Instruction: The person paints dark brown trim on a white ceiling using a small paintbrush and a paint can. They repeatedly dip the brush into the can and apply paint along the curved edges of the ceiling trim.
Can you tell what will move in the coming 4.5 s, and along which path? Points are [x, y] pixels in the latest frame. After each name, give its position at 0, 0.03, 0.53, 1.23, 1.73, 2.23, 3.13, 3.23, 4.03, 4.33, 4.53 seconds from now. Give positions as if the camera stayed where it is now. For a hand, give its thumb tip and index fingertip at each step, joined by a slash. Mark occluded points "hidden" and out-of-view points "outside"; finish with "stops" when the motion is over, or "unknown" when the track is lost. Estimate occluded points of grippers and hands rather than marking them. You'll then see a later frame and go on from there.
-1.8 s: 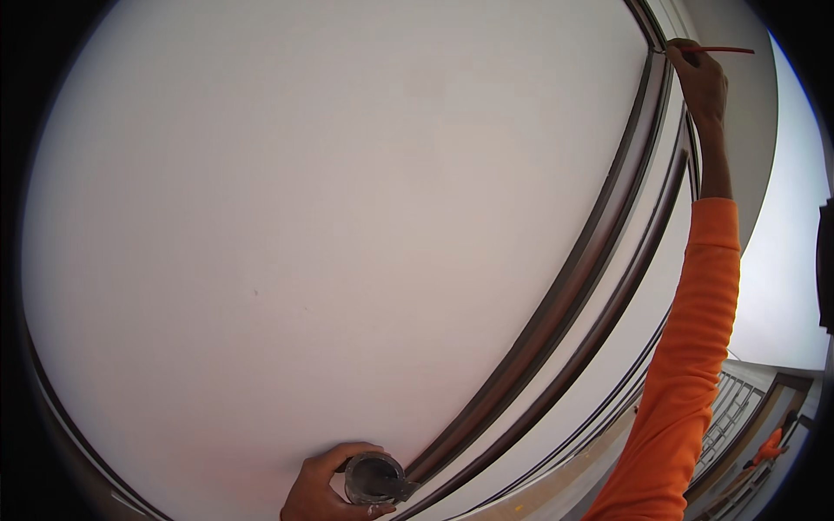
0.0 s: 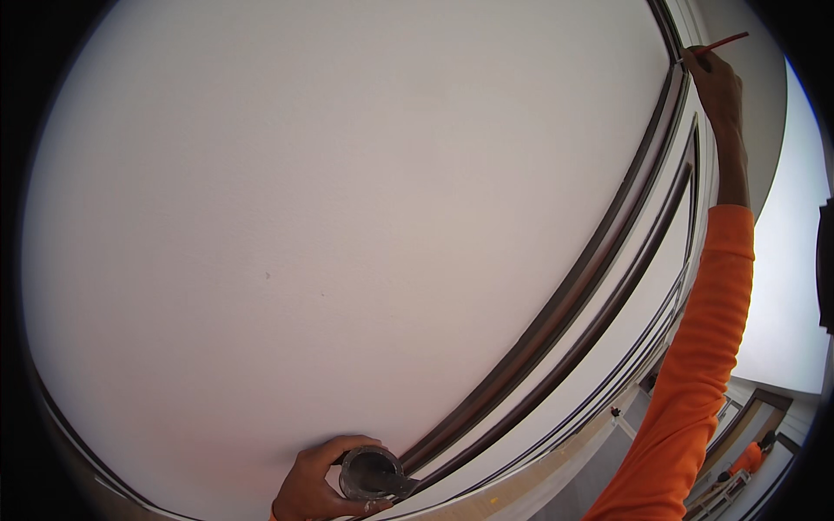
thin red-handled paintbrush: [711, 47] [710, 46] [713, 47] [717, 57] [718, 60] [721, 64] [728, 79] [726, 85] [730, 109] [728, 118] [741, 150]
left hand: [390, 496]/[376, 437] [391, 494]/[377, 436] [395, 514]/[382, 446] [407, 509]/[390, 455] [406, 505]/[386, 452] [407, 504]/[386, 451] [396, 506]/[382, 437] [401, 505]/[384, 441] [400, 505]/[388, 447] [398, 498]/[379, 448] [391, 477]/[386, 443]
right hand: [684, 50]/[691, 51] [683, 50]/[690, 50] [686, 53]/[691, 52] [691, 59]/[694, 58] [690, 60]/[692, 58] [692, 65]/[693, 62] [691, 54]/[694, 46] [691, 62]/[694, 55] [701, 89]/[701, 85] [701, 90]/[699, 87] [720, 124]/[713, 111]

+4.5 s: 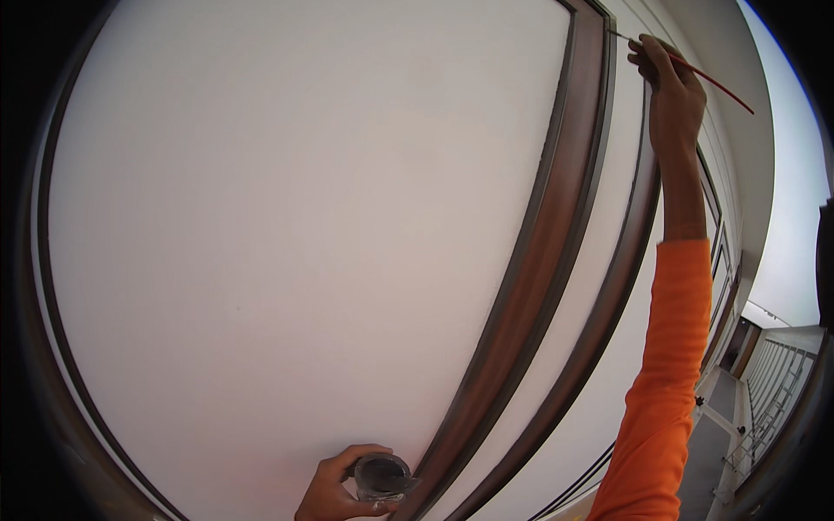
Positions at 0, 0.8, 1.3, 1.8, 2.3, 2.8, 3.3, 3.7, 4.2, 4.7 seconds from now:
small paint can with a flat stir stick: [380, 479] [375, 478] [392, 486] [402, 476] [410, 484] [421, 457] [443, 462] [442, 460] [441, 459] [401, 449]
thin red-handled paintbrush: [685, 64] [438, 427] [453, 451] [460, 424] [466, 414] [493, 399] [521, 414] [514, 419] [507, 403] [592, 238]
left hand: [397, 488]/[394, 456] [389, 505]/[381, 454] [410, 512]/[402, 460] [416, 504]/[409, 452] [417, 510]/[421, 454] [432, 474]/[418, 418] [457, 493]/[444, 428] [458, 491]/[446, 450] [454, 490]/[419, 442] [418, 466]/[381, 414]
right hand: [647, 47]/[641, 40] [413, 453]/[407, 440] [417, 481]/[406, 471] [436, 467]/[432, 457] [439, 455]/[435, 447] [450, 423]/[447, 411] [481, 441]/[482, 428] [478, 449]/[475, 436] [485, 416]/[487, 407] [579, 234]/[568, 220]

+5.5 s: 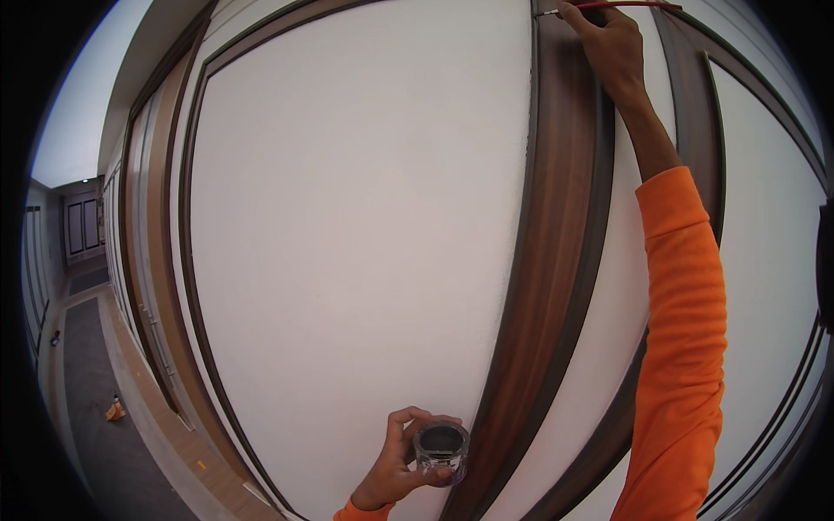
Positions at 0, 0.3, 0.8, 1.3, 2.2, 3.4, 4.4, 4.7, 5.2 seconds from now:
thin red-handled paintbrush: [606, 5] [612, 8] [615, 7] [688, 0] outside hidden hidden hidden hidden
right hand: [566, 2]/[569, 3] [570, 6]/[572, 7] [568, 5]/outside outside outside outside outside outside outside

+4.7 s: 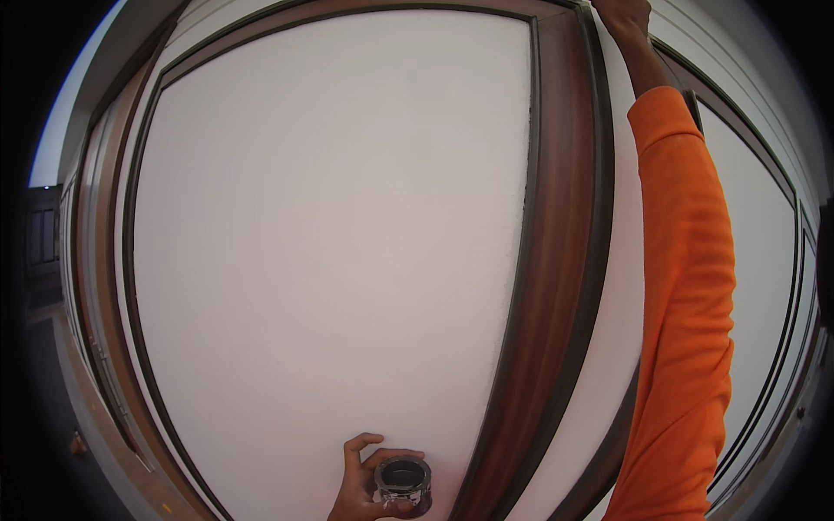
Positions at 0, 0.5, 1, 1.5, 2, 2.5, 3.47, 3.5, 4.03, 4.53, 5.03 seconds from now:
small paint can with a flat stir stick: [403, 485] [405, 485] [406, 485] [407, 485] [405, 484] [406, 485] [419, 497] [419, 497] [420, 488] [424, 484] [407, 500]
thin red-handled paintbrush: hidden hidden hidden hidden outside outside [474, 446] [474, 448] [476, 428] [488, 423] [687, 254]
right hand: outside outside outside outside outside outside [433, 480]/[434, 470] [434, 483]/[434, 473] [441, 466]/[446, 457] [470, 434]/[478, 434] [682, 259]/[668, 251]

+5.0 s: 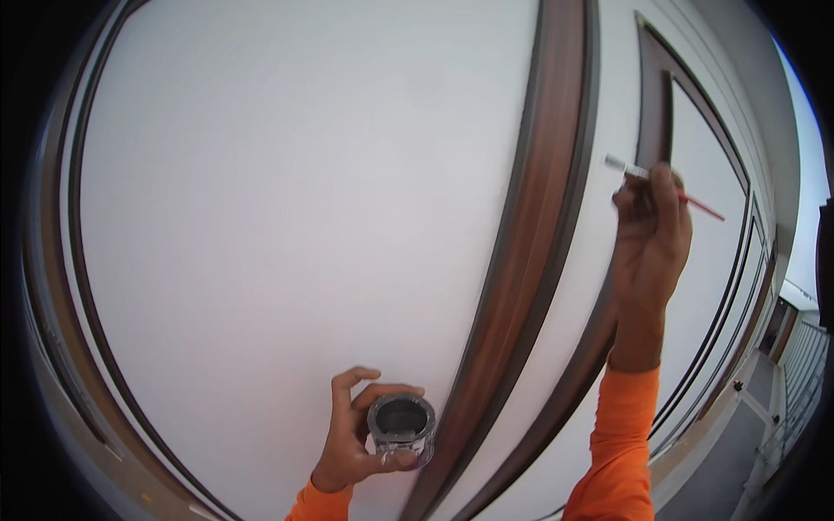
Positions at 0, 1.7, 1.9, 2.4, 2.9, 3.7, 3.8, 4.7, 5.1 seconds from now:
small paint can with a flat stir stick: [401, 429] [366, 406] [368, 404] [369, 404] [360, 409] [368, 410] stops
thin red-handled paintbrush: [666, 186] hidden hidden hidden [691, 20] hidden hidden [694, 19] hidden
left hand: [423, 455]/[376, 368] [386, 421]/[327, 359] [389, 422]/[327, 361] [392, 422]/[329, 357] [334, 388]/[351, 370] [389, 419]/[328, 367] stops
right hand: [662, 189]/[648, 182] outside outside outside outside stops

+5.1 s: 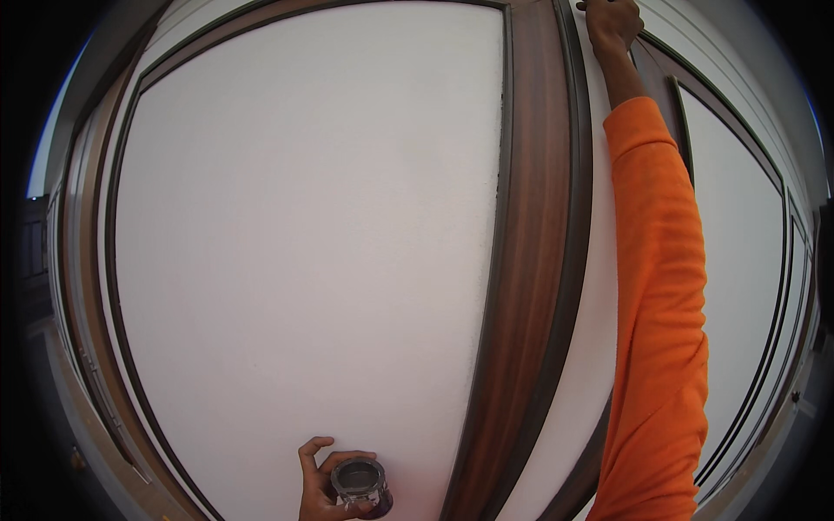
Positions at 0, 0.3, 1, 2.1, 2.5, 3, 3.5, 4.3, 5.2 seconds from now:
thin red-handled paintbrush: hidden hidden hidden hidden hidden hidden hidden [583, 4] outside

